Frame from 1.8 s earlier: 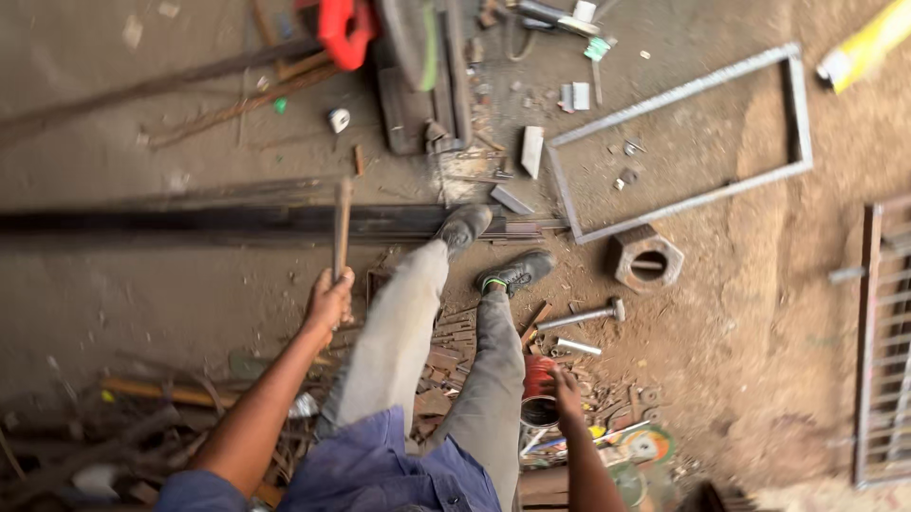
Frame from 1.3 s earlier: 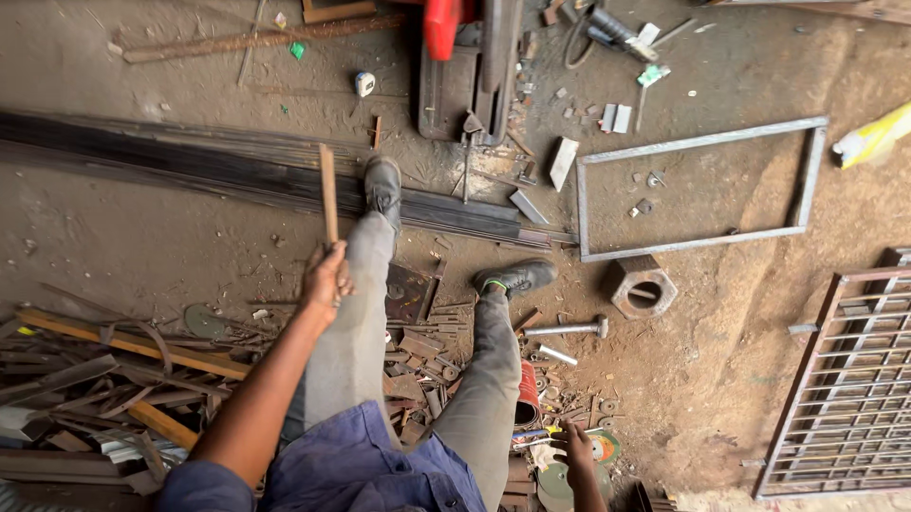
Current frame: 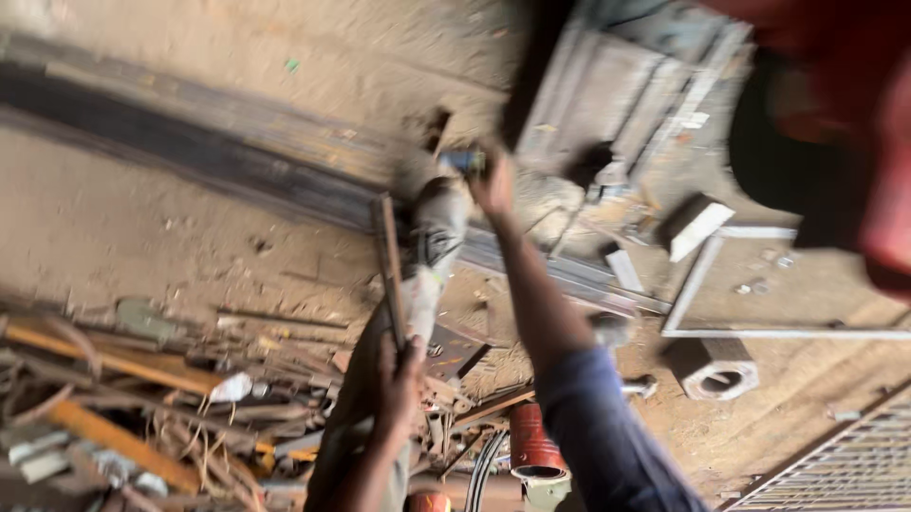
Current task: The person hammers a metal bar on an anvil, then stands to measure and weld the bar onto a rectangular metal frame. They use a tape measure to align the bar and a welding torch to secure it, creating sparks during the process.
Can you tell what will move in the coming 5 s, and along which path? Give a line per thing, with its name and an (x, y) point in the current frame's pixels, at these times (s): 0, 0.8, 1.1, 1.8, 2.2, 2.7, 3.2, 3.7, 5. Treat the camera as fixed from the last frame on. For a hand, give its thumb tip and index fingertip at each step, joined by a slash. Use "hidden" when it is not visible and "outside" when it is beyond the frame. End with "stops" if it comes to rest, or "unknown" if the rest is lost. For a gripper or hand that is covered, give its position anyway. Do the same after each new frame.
flat metal bar: (390, 277) outside hidden hidden hidden hidden hidden hidden hidden
left hand: (419, 345)/(400, 331) (158, 354)/(165, 348) outside unknown
right hand: (462, 163)/(480, 140) (785, 317)/(722, 310) outside unknown

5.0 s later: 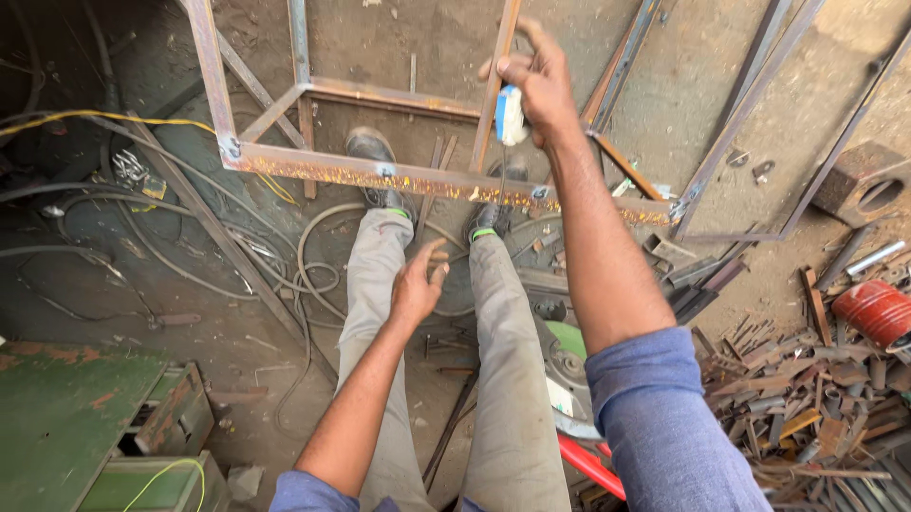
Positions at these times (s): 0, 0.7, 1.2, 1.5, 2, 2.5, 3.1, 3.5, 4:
blue and white tape measure: (510, 115) (510, 111) (506, 298) (459, 294) (466, 244) (468, 245) (423, 342) (479, 241) (491, 134)
flat metal bar: (430, 185) (430, 185) (430, 185) (430, 185) (430, 185) (421, 180) (421, 272) (497, 230) (462, 138)
rusty flat metal bar: (495, 82) (490, 92) (510, 235) (453, 259) (476, 203) (469, 209) (442, 227) stops
left hand: (445, 269)/(441, 240) (430, 275)/(427, 249) (394, 246)/(390, 228) (415, 222)/(405, 213) (426, 219)/(411, 208) (422, 210)/(417, 198) (407, 307)/(408, 296) (450, 263)/(451, 227) (461, 184)/(462, 153)
right hand: (501, 64)/(508, 13) (504, 61)/(507, 14) (494, 261)/(495, 245) (456, 266)/(457, 263) (473, 210)/(463, 204) (469, 218)/(458, 209) (415, 311)/(415, 298) (483, 198)/(482, 177) (487, 78)/(483, 47)

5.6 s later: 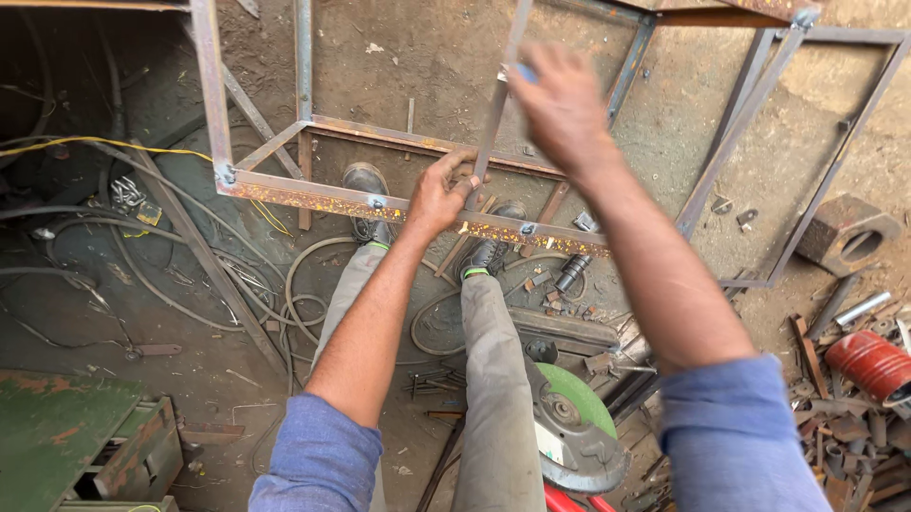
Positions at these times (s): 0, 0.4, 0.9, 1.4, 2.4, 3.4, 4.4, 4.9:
blue and white tape measure: (524, 74) (792, 148) outside hidden hidden hidden hidden hidden
flat metal bar: (503, 82) (493, 76) (499, 86) (484, 91) (476, 96) (474, 101) stops
left hand: (476, 181)/(479, 154) (467, 183)/(470, 158) (470, 188)/(476, 161) (463, 182)/(467, 157) (451, 188)/(457, 164) stops
right hand: (530, 90)/(520, 79) (789, 169)/(774, 146) (555, 1)/outside (587, 13)/outside (582, 19)/outside (578, 27)/(569, 13) (579, 32)/(567, 15) (576, 31)/(566, 20)

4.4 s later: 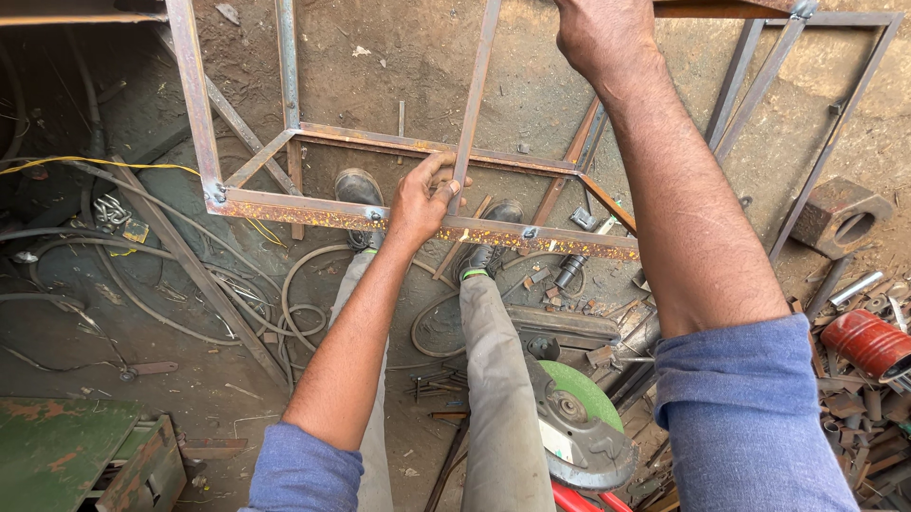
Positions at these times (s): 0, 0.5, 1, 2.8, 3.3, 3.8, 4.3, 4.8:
right hand: (585, 12)/outside (581, 11)/outside outside unknown

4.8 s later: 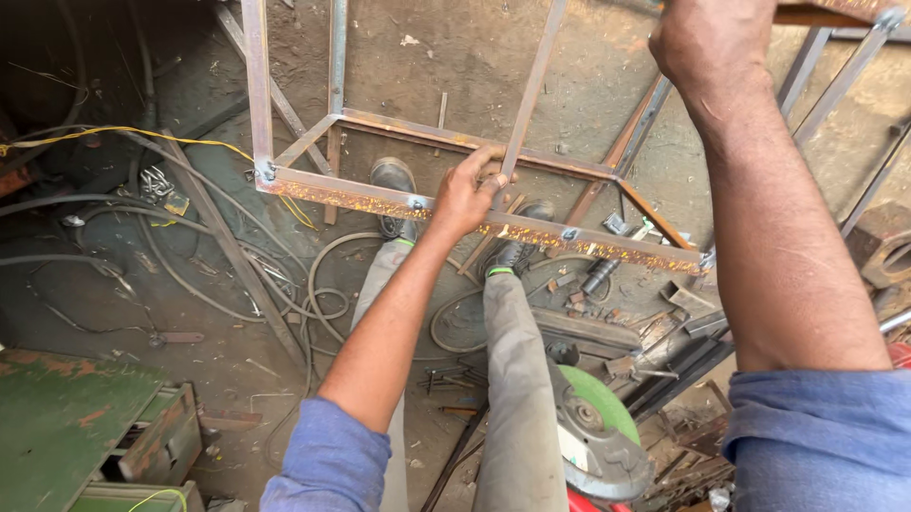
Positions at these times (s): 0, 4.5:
right hand: (694, 16)/(686, 3) (568, 48)/(575, 33)

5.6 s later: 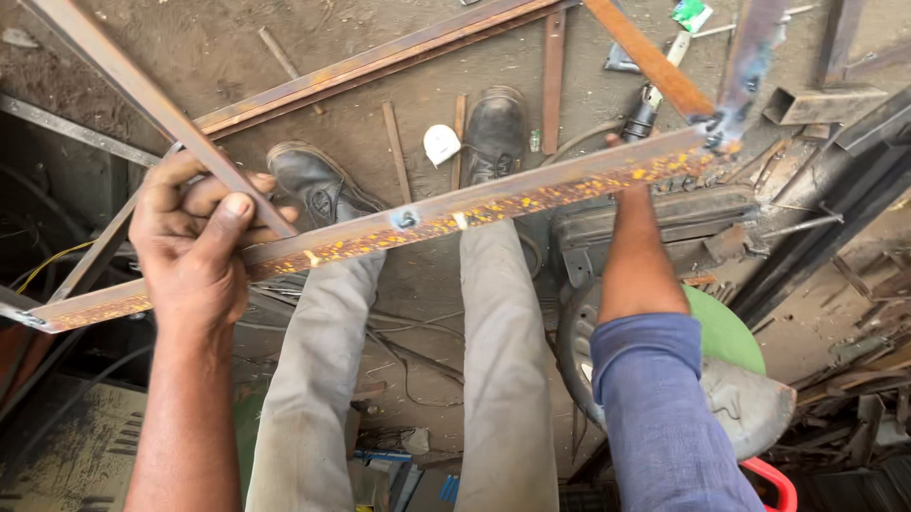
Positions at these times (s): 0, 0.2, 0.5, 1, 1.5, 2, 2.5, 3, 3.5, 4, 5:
welding electrode holder: (641, 121) (664, 135) (859, 239) hidden (361, 344) (180, 256) (197, 203) (396, 195) outside outside (200, 163)
flat metal bar: (149, 102) (152, 87) (172, 60) (145, 37) (132, 32) (130, 39) (137, 37) (121, 35) (107, 45) outside outside
left hand: (239, 201)/(210, 161) (249, 199)/(223, 157) (267, 208)/(254, 163) (263, 218)/(246, 172) (262, 212)/(242, 162) (262, 217)/(237, 165) (262, 215)/(241, 166) (255, 217)/(233, 169) (248, 216)/(222, 169) (259, 166)/(227, 116) (258, 174)/(230, 127)
right hand: (612, 131)/(643, 131) (637, 146)/(664, 133) (815, 253)/(882, 253) outside outside/(354, 352) unknown

